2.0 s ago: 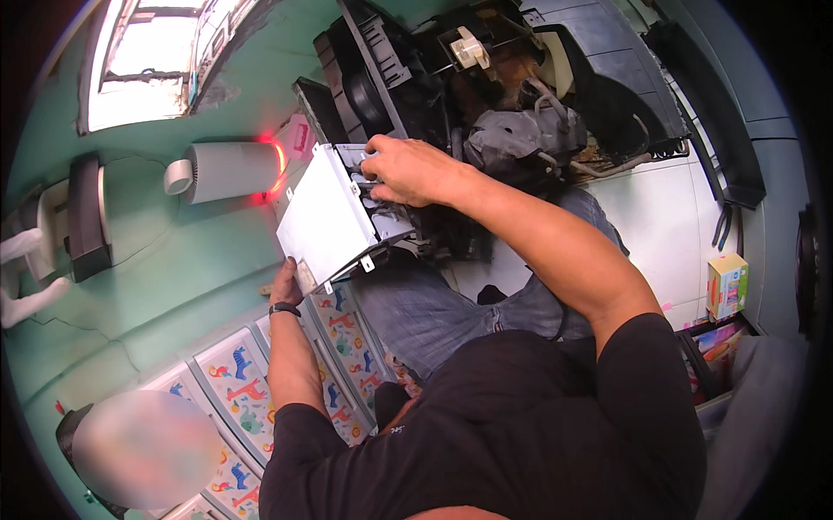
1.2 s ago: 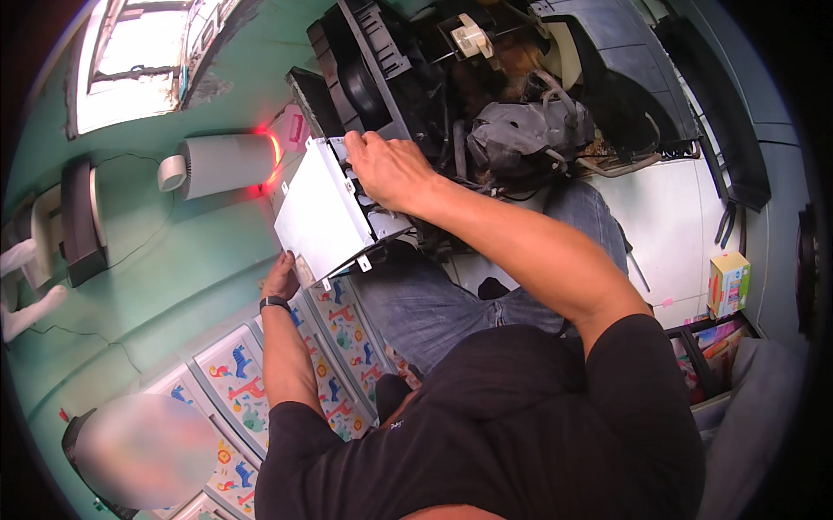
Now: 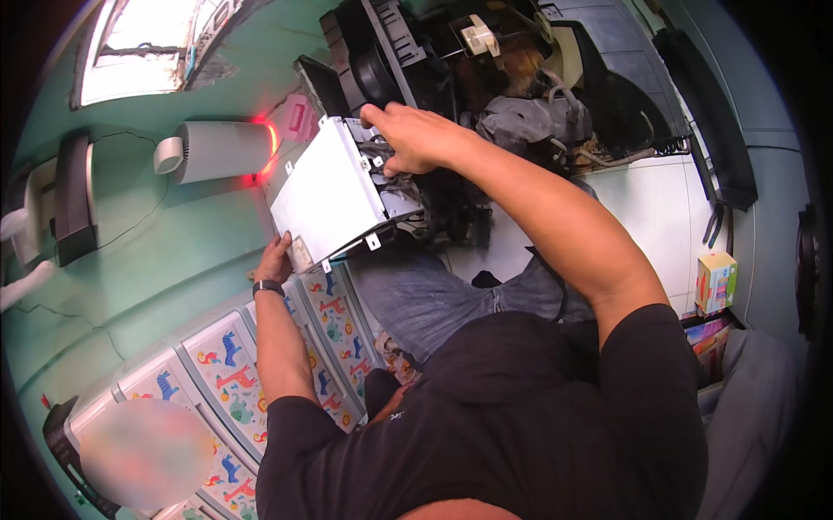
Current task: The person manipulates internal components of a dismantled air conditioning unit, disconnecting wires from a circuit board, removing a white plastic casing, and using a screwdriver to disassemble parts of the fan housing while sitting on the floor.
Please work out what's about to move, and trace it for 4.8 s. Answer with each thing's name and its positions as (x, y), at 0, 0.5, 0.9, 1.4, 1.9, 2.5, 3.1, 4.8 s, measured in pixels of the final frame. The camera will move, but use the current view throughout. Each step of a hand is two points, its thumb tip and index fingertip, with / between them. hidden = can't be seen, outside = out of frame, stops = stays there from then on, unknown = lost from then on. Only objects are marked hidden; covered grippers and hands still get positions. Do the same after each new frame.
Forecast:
left hand: (287, 232)/(292, 227) (286, 232)/(291, 228) (286, 231)/(286, 221) (285, 224)/(290, 222) (289, 225)/(293, 223) (289, 222)/(291, 219) (291, 215)/(291, 212) (304, 218)/(294, 229)
right hand: (397, 176)/(375, 136) (389, 190)/(387, 182) (372, 164)/(372, 127) (369, 171)/(387, 145) (365, 157)/(361, 123) (362, 167)/(361, 120) (367, 169)/(375, 114) (354, 170)/(381, 103)

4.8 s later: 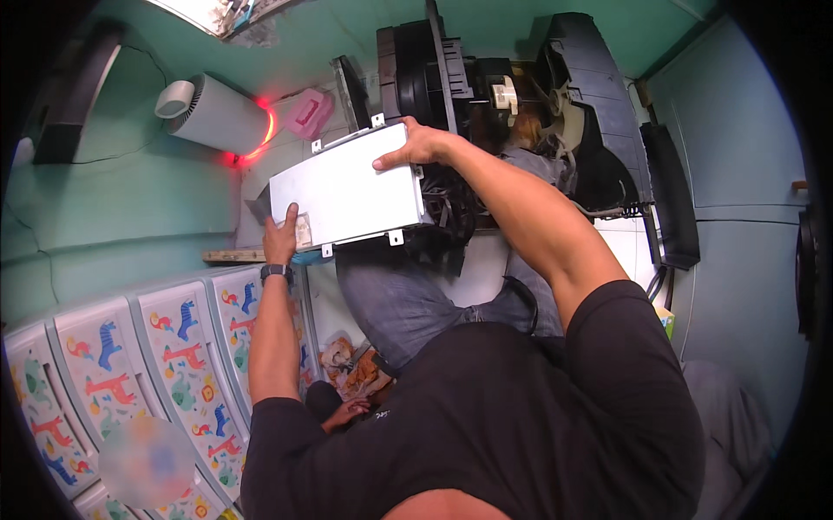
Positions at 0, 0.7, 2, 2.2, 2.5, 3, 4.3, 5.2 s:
white metal control box: (348, 188) (344, 194) (335, 194) (340, 194) (337, 188) (354, 166) (346, 187) (327, 198)
blue and black screwdriver: hidden hidden hidden hidden hidden hidden (613, 269) (459, 84)
left hand: (296, 205)/(275, 217) (295, 213)/(281, 215) (397, 204)/(376, 186) (396, 204)/(378, 182) (378, 187)/(370, 178) (400, 163)/(396, 152) (404, 173)/(401, 162) (417, 175)/(416, 152)
right hand: (375, 168)/(405, 121) (384, 181)/(401, 119) outside outside outside (404, 149)/(410, 152) (623, 286)/(616, 271) (433, 134)/(420, 109)

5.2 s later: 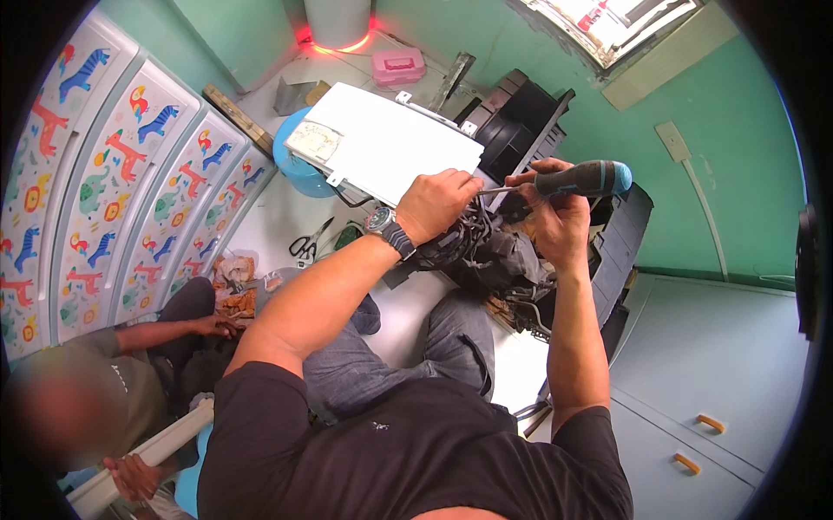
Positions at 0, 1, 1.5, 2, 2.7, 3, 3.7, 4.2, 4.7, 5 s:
blue and black screwdriver: (573, 181) (562, 155) (521, 137) (492, 127) (482, 125) (502, 127) (510, 132) (520, 130) stops
left hand: (463, 198)/(480, 183) (459, 188)/(472, 177) (456, 193)/(470, 172) (456, 195)/(466, 181) (457, 184)/(463, 178) (473, 185)/(479, 176) (470, 181)/(473, 175) (470, 181)/(470, 176) (404, 237)/(443, 185) (414, 227)/(446, 185)
right hand: (522, 189)/(531, 166) (520, 168)/(521, 144) (496, 166)/(499, 142) (482, 165)/(489, 136) (475, 165)/(499, 119) (489, 135)/(492, 82) (505, 116)/(511, 92) (509, 125)/(517, 91) (513, 115)/(524, 82) (513, 112)/(537, 79)

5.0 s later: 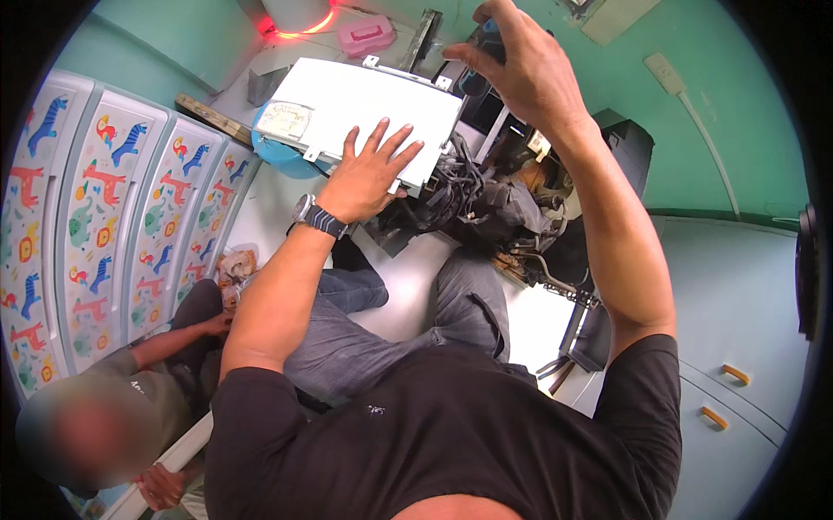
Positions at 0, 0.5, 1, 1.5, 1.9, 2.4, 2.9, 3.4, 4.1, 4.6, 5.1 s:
blue and black screwdriver: (482, 62) (464, 69) (479, 65) (474, 59) (474, 59) (460, 61) (464, 64) (473, 59) (472, 58) (466, 64) (624, 117)
right hand: (470, 51)/(489, 12) (441, 76)/(447, 36) (466, 45)/(473, 2) (461, 54)/(465, 14) (457, 85)/(438, 35) (444, 61)/(432, 2) (458, 76)/(432, 20) (463, 64)/(457, 6) (449, 66)/(463, 12) (461, 76)/(445, 11) (608, 123)/(659, 75)

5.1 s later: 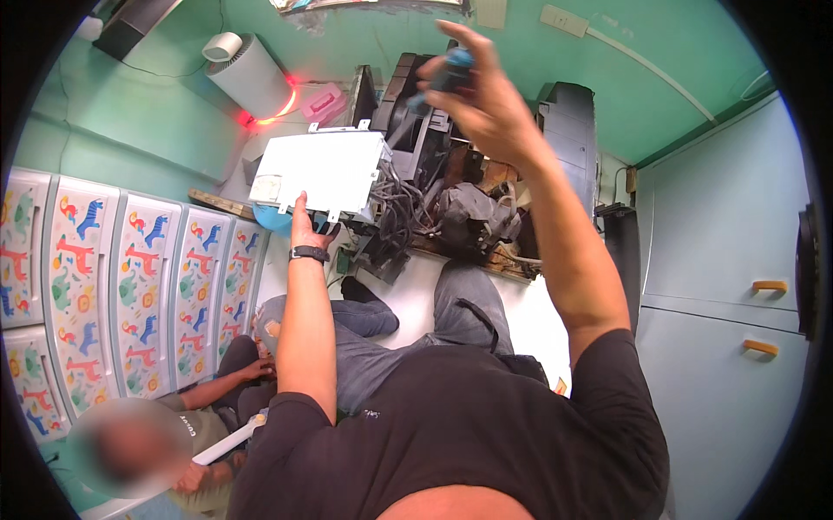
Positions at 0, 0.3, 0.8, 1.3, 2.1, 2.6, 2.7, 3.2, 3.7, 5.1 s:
white metal control box: (319, 173) (308, 177) (298, 176) (342, 120) (517, 130) (530, 162) (535, 169) stops
blue and black screwdriver: (437, 84) (573, 267) (530, 346) (515, 350) hidden hidden hidden hidden hidden (477, 390)
left hand: (307, 192)/(316, 196) (284, 194)/(299, 195) (283, 203)/(291, 198) (316, 167)/(299, 148) (494, 99)/(489, 100) (524, 129)/(512, 137) (534, 139)/(516, 138) (398, 141)/(401, 134) (209, 210)/(211, 205) (138, 245)/(146, 245)
right hand: (430, 98)/(445, 30) (567, 284)/(562, 231) (525, 352)/(520, 330) (510, 332)/(515, 319) (507, 202)/(543, 182) (522, 223)/(567, 204) (527, 230)/(572, 214) (563, 227)/(590, 221) (523, 220)/(528, 179) (569, 369)/(572, 366)

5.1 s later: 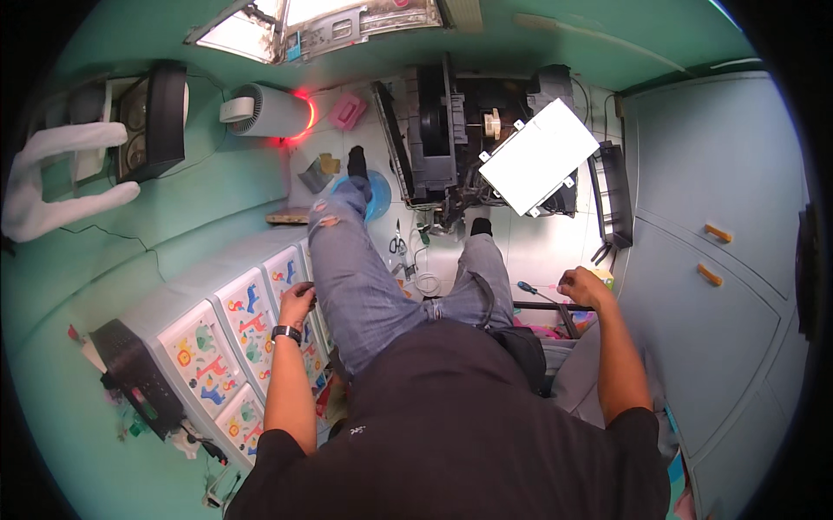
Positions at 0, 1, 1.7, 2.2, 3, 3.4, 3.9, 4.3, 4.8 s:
left hand: (314, 289)/(314, 285) (264, 135)/(272, 132) (266, 131)/(275, 125) (252, 148)/(254, 149) (421, 82)/(405, 63) (419, 76)/(400, 63) (422, 74)/(405, 65) (424, 77)/(408, 66) (429, 80)/(410, 66)
right hand: (560, 290)/(564, 286) (310, 276)/(318, 282) (282, 243)/(290, 237) (320, 266)/(326, 266) (429, 202)/(436, 204) (429, 194)/(440, 200) (375, 245)/(377, 250) (363, 259)/(365, 260) (452, 207)/(461, 209)

